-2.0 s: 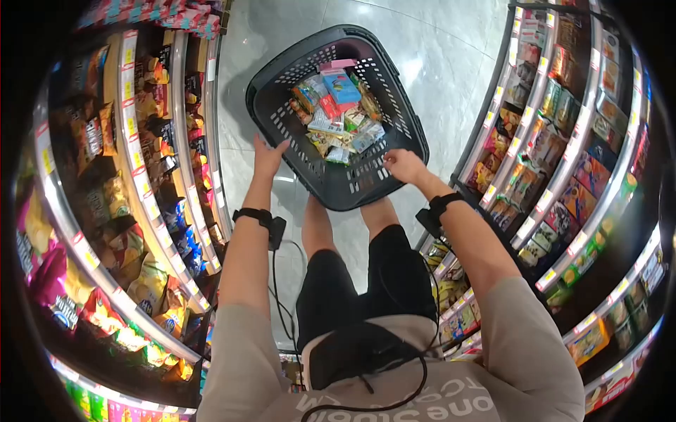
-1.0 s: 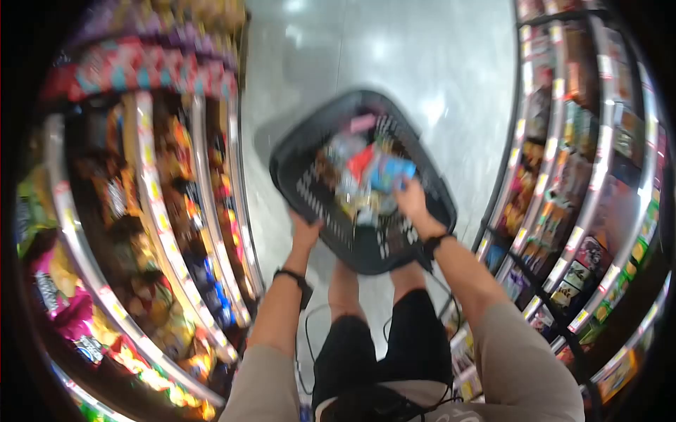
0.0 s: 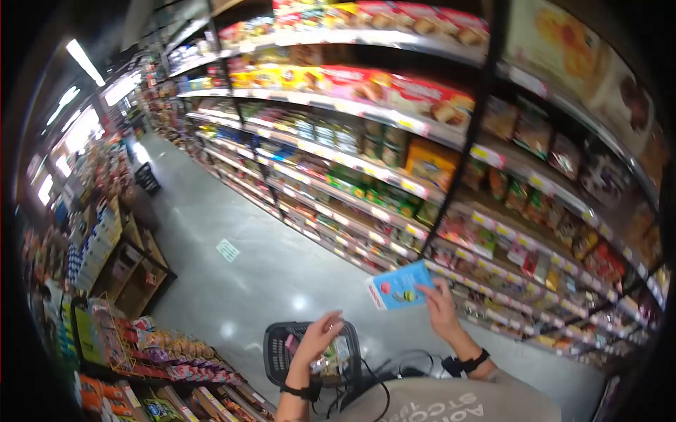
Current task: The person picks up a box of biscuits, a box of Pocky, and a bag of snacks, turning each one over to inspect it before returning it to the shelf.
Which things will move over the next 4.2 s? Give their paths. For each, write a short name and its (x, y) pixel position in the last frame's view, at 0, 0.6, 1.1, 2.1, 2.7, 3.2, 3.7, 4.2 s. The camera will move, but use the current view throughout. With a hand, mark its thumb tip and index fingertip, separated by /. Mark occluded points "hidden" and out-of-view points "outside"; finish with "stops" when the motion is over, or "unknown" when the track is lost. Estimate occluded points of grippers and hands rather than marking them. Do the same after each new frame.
blue macaron biscuit box: (400, 287) (468, 324) (500, 333) (476, 379) (430, 382) (405, 382) (394, 390) (407, 390)
left hand: (341, 326)/(340, 314) (445, 351)/(444, 339) (485, 363)/(482, 352) (427, 393)/(427, 365) (418, 411)/(427, 381) (366, 390)/(414, 376) (352, 406)/(401, 384) (390, 420)/(401, 383)
right hand: (428, 299)/(419, 286) (498, 308)/(496, 285) (504, 357)/(496, 335) (463, 399)/(472, 380) outside/(440, 408) outside outside outside/(422, 403)

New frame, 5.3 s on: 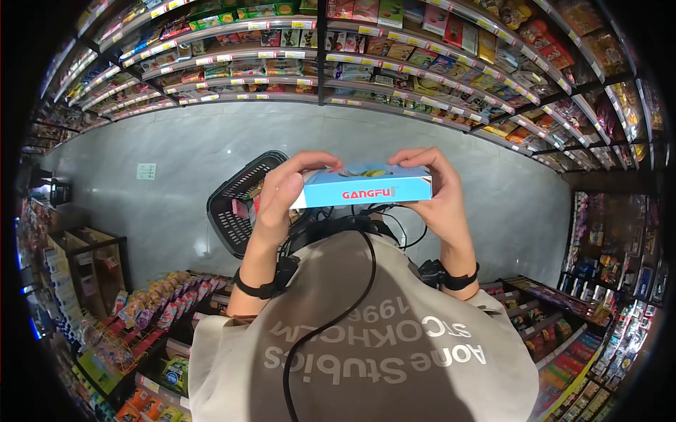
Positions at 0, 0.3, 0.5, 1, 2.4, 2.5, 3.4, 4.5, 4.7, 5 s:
blue macaron biscuit box: (364, 187) (360, 190) (359, 191) (354, 195) (372, 198) (370, 196) (365, 201) (391, 139) (414, 129) (450, 82)
left hand: (298, 178)/(332, 163) (294, 182)/(329, 171) (293, 184)/(330, 174) (289, 186)/(328, 180) (323, 235)/(310, 178) (320, 223)/(314, 184) (325, 217)/(302, 157) (361, 184)/(339, 131) (384, 187)/(378, 134) (395, 136)/(396, 108)
right hand: (391, 195)/(404, 165) (388, 199)/(400, 171) (387, 203)/(401, 172) (385, 205)/(398, 175) (416, 210)/(422, 161) (412, 210)/(416, 170) (416, 199)/(414, 156) (406, 165)/(395, 145) (429, 146)/(417, 130) (459, 95)/(455, 88)

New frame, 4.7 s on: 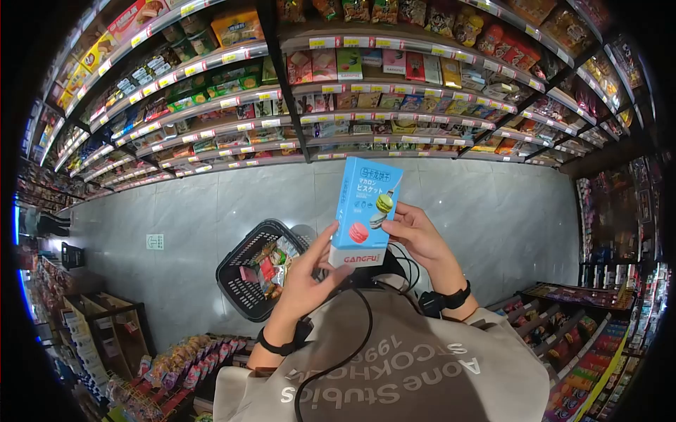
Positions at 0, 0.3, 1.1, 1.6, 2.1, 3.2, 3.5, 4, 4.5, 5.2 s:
blue macaron biscuit box: (367, 212) (408, 136) (380, 68) (372, 66) stops
pink macaron biscuit box: (248, 274) (248, 274) (248, 274) (248, 274) (248, 274) (248, 274) (248, 274) (251, 276) (235, 267) (337, 164)
left hand: (346, 272)/(334, 225) (350, 222)/(348, 193) (346, 166)/(334, 153) (341, 181)/(323, 168) (326, 214)/(310, 199) (253, 347)/(245, 345) (273, 313)/(272, 314) (293, 290)/(294, 291) (244, 317)/(242, 317) (331, 176)/(322, 161)
right hand: (383, 226)/(372, 209) (419, 148)/(415, 141) (386, 63)/(390, 58) (379, 67)/(383, 61) (381, 80)/(380, 71) (248, 246)/(247, 245) (250, 277)/(245, 275) (248, 278)/(245, 274) (233, 259)/(230, 259) (370, 139)/(356, 126)

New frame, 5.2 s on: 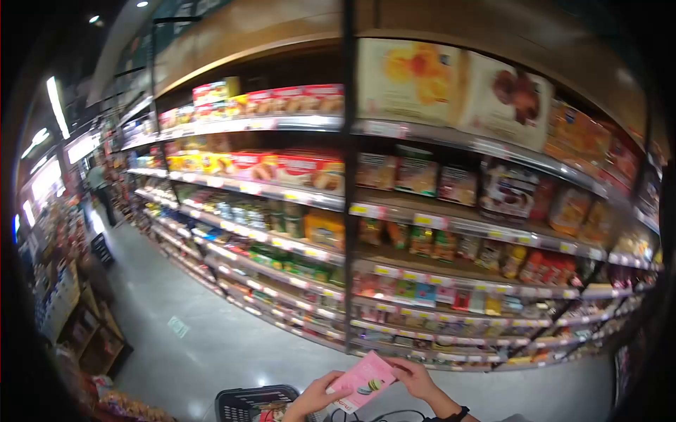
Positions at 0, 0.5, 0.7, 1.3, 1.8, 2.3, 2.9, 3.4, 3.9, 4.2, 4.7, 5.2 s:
pink macaron biscuit box: (361, 382) (421, 365) (423, 363) (389, 360) (396, 363) (400, 366) (393, 367) (456, 351) (409, 358) (397, 362) (411, 368) (429, 371)
left hand: (351, 392)/(349, 379) (410, 374)/(409, 360) (420, 375)/(419, 357) (380, 376)/(382, 356) (384, 378)/(387, 358) (389, 382)/(392, 362) (382, 385)/(386, 362) (371, 372)/(380, 358) (374, 378)/(383, 357) (373, 382)/(383, 364) (372, 399)/(395, 379) (366, 380)/(377, 373)
right hand: (391, 373)/(385, 361) (458, 373)/(456, 354) (446, 363)/(447, 343) (400, 374)/(423, 344) (397, 371)/(409, 350) (402, 380)/(410, 362) (398, 376)/(402, 362) (457, 361)/(453, 356) (414, 365)/(415, 355) (402, 371)/(411, 354) (408, 372)/(416, 350) (456, 372)/(431, 352)

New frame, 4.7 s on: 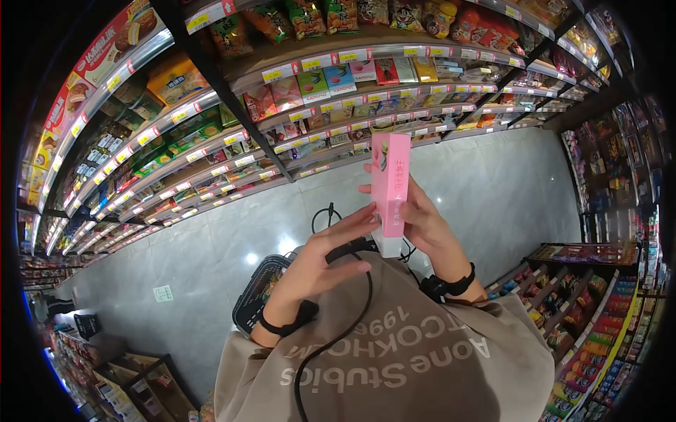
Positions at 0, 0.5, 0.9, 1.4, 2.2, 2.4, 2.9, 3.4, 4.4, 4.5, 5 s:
pink macaron biscuit box: (391, 192) (413, 185) (335, 207) (323, 209) (383, 80) (375, 77) (366, 80) (366, 74) stops
left hand: (367, 266)/(379, 221) (341, 243)/(349, 223) (342, 234)/(324, 191) (329, 225)/(310, 192) (309, 190)/(307, 178) (315, 176)/(313, 168) (338, 152)/(335, 146) (344, 148)/(342, 142) (333, 154)/(332, 149) (328, 155)/(326, 150) (195, 319)/(194, 309)
right hand: (397, 208)/(381, 159) (458, 179)/(401, 154) (357, 215)/(360, 162) (353, 224)/(344, 200) (390, 87)/(390, 85) (382, 74)/(382, 70) (371, 75)/(375, 68) (379, 81)/(379, 76) (384, 85)/(384, 74) (382, 81)/(382, 73) (371, 140)/(369, 136)

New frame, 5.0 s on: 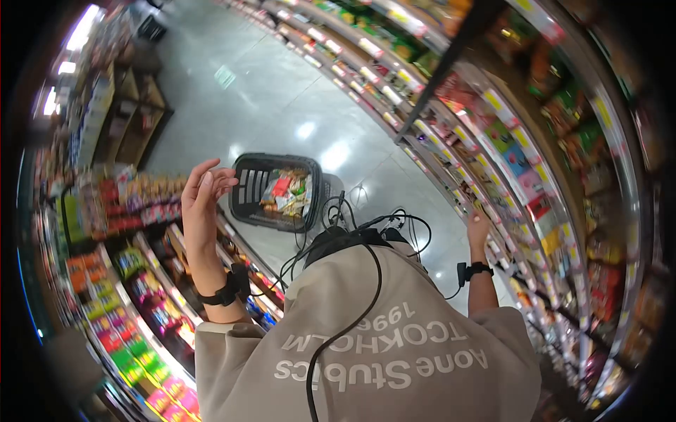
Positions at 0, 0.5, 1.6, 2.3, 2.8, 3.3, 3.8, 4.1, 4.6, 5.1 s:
red Pocky box: (281, 187) (281, 187) (281, 185) (226, 189) (326, 263) (433, 341) (413, 322) (407, 302) (390, 279) (397, 265)
left hand: (208, 174)/(218, 161) (173, 245)/(178, 237) (277, 276)/(283, 277) (195, 254)/(196, 245) (300, 271)/(306, 245) (421, 364)/(433, 347) (404, 353)/(416, 335) (387, 333)/(402, 315) (365, 304)/(384, 288) (377, 298)/(394, 274)
right hand: (469, 215)/(472, 210) (374, 168)/(376, 171) (277, 195)/(269, 194) (225, 201)/(211, 168) (348, 329)/(361, 253) (453, 369)/(464, 346) (421, 355)/(422, 340) (418, 337)/(423, 320) (374, 323)/(381, 306) (404, 315)/(411, 296)

